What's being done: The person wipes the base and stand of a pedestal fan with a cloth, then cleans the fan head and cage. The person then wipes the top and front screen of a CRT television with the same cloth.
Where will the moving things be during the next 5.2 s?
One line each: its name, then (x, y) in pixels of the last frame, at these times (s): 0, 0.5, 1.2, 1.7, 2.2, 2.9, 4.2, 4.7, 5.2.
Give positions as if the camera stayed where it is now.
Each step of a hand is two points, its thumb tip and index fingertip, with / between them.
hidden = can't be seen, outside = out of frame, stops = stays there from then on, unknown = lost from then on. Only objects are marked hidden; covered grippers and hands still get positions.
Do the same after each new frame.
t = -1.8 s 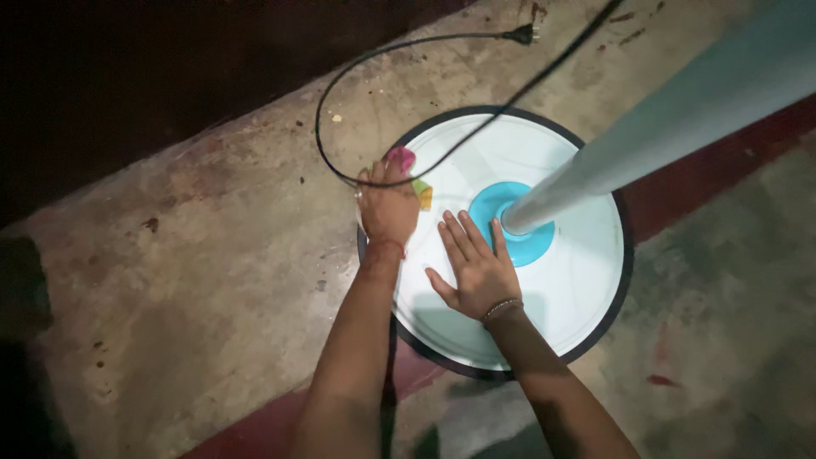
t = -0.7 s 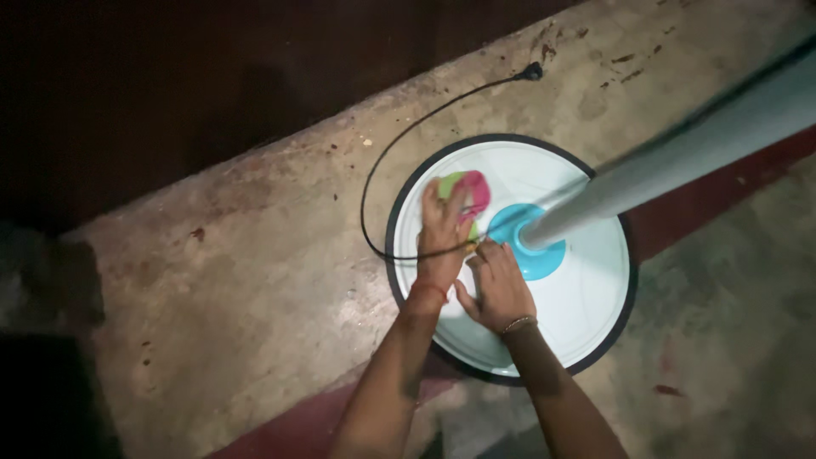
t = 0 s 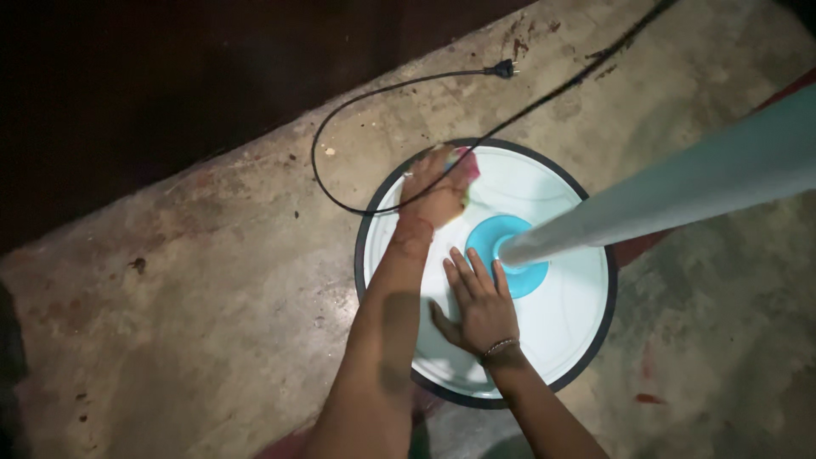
multicolored cloth: (459, 172) (411, 190) (375, 270) (420, 329) (562, 328) (574, 274) (518, 192) (563, 208) (588, 246)
left hand: (463, 187)/(471, 157) (422, 194)/(418, 173) (385, 273)/(373, 245) (426, 310)/(424, 273) (521, 340)/(523, 318) (546, 277)/(538, 238) (541, 276)/(548, 233) (561, 281)/(565, 236) (562, 284)/(569, 239)
right hand: (434, 304)/(448, 260) (434, 299)/(449, 257) (427, 316)/(434, 278) (440, 344)/(439, 307) (553, 333)/(589, 306) (558, 302)/(568, 263) (514, 204)/(511, 183) (553, 219)/(559, 198) (577, 254)/(590, 229)

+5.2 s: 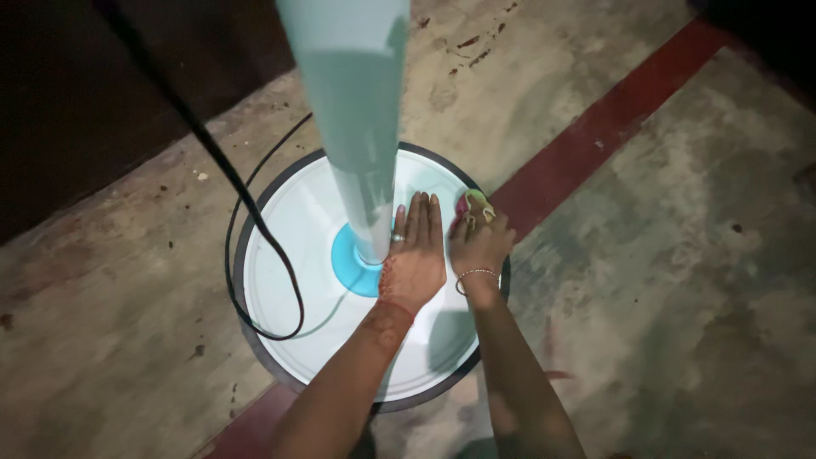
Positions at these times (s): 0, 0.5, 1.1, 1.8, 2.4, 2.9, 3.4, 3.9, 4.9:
multicolored cloth: (473, 210) (480, 262) (468, 286) outside outside (440, 11) (457, 38) hidden outside
left hand: (434, 242)/(427, 197) (444, 269)/(460, 234) (371, 273)/(382, 255) outside outside outside/(447, 9) outside unknown
right hand: (464, 219)/(473, 194) (463, 277)/(486, 250) (451, 297)/(467, 277) outside outside (407, 9)/outside (427, 26)/outside unknown

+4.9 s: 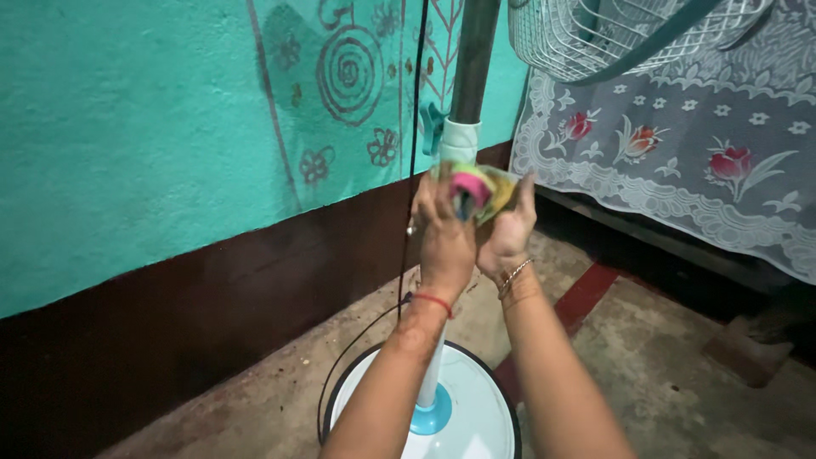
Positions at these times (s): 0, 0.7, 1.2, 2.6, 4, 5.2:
multicolored cloth: (473, 191) (455, 207) (439, 259) (505, 217) (445, 400) (446, 389)
left hand: (472, 209)/(441, 166) (431, 154)/(453, 170) (431, 252)/(444, 247) (423, 249)/(443, 233) (431, 430)/(406, 385) (433, 427)/(400, 383)
right hand: (535, 171)/(471, 159) (526, 170)/(486, 157) (479, 259)/(464, 251) (511, 239)/(535, 205) (439, 408)/(449, 382) (445, 407)/(445, 389)

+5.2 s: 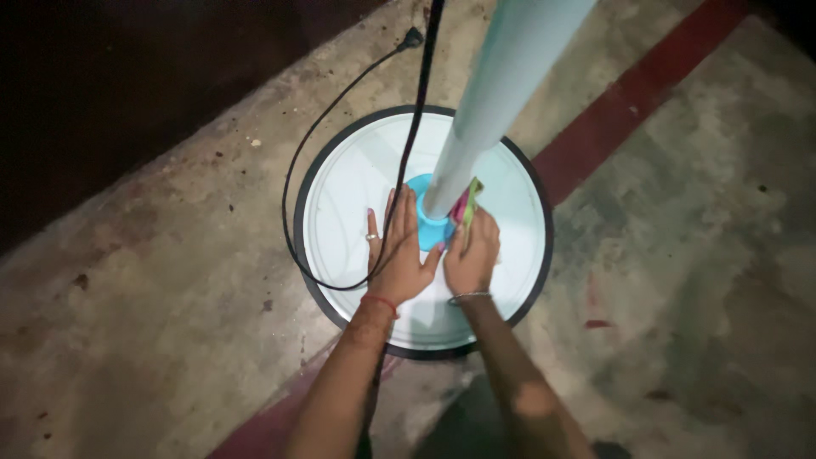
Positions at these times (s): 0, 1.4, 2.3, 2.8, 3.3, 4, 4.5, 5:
multicolored cloth: (467, 207) (429, 216) (410, 239) (421, 221) (446, 255) (437, 235) (397, 221) (396, 235)
blue fan base collar: (432, 214) (432, 214) (443, 229) (450, 224) (452, 218) (460, 216) (443, 215) (439, 217)
left hand: (441, 248)/(407, 191) (424, 206)/(412, 184) (396, 212)/(389, 205) (421, 193)/(421, 191) (435, 242)/(442, 232) (431, 219)/(427, 209) (420, 225)/(407, 195) (463, 235)/(426, 198)
right hand: (461, 227)/(465, 205) (461, 236)/(467, 206) (434, 258)/(459, 194) (436, 252)/(475, 186) (475, 228)/(491, 203) (501, 209)/(503, 198) (483, 176)/(468, 175) (488, 190)/(470, 191)

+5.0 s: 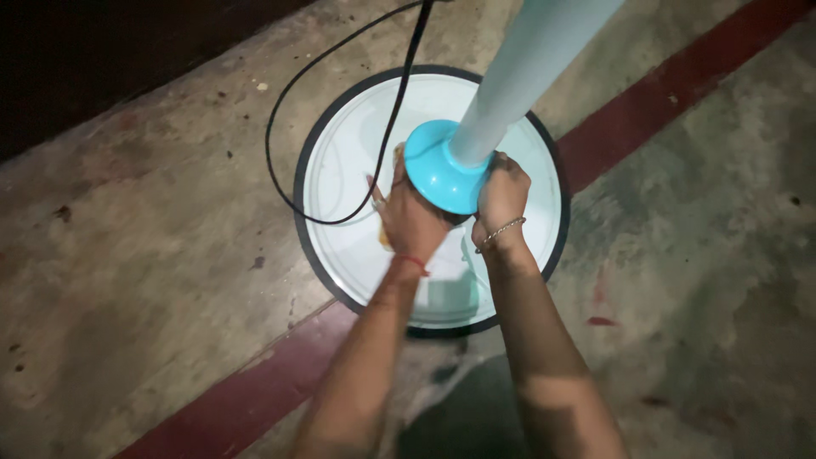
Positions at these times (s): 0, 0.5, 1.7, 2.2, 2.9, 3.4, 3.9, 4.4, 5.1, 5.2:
multicolored cloth: (393, 191) (378, 190) (385, 224) hidden hidden hidden outside (233, 18) hidden hidden
black power cord: (334, 222) (334, 222) (334, 222) hidden hidden hidden outside outside hidden hidden
blue fan base collar: (451, 166) (443, 174) (590, 381) stops
left hand: (467, 200)/(431, 153) (390, 209)/(385, 173) (384, 249)/(379, 205) unknown
right hand: (502, 152)/(480, 153) (483, 178)/(480, 162) (440, 204)/(443, 201) unknown

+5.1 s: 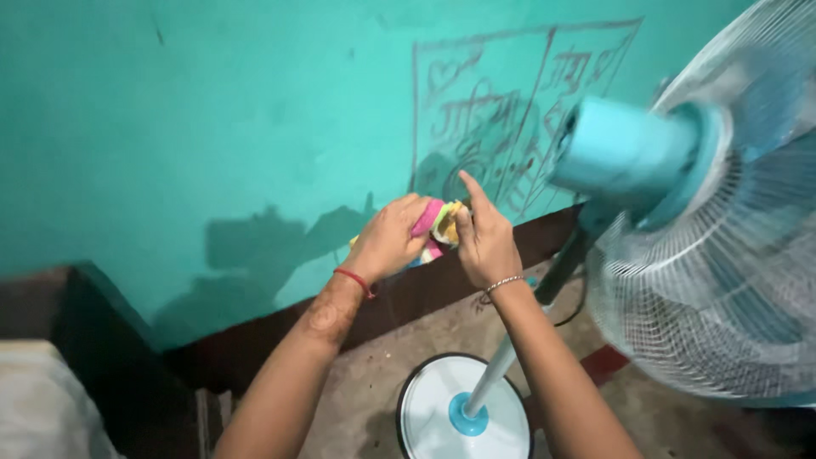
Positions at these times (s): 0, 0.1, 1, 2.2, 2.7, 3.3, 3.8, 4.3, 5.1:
multicolored cloth: (436, 224) (444, 206) (764, 16) (672, 59) (656, 79) (676, 29) (676, 33) (731, 40) (730, 40)
black power cord: (462, 210) (473, 191) outside (756, 71) (748, 82) (721, 8) (788, 42) outside outside
left hand: (427, 230)/(435, 208) (432, 207)/(443, 189) (733, 25)/outside (647, 56)/(674, 32) (625, 86)/(652, 61) (640, 49)/(671, 3) (646, 46)/outside (684, 71)/(756, 7) (693, 61)/(757, 6)
right hand: (460, 205)/(465, 174) (475, 183)/(478, 152) outside (745, 106)/(771, 93) (778, 152)/(764, 124) (714, 39)/outside (795, 137)/(805, 96) (800, 110)/(809, 79) (771, 79)/(789, 32)

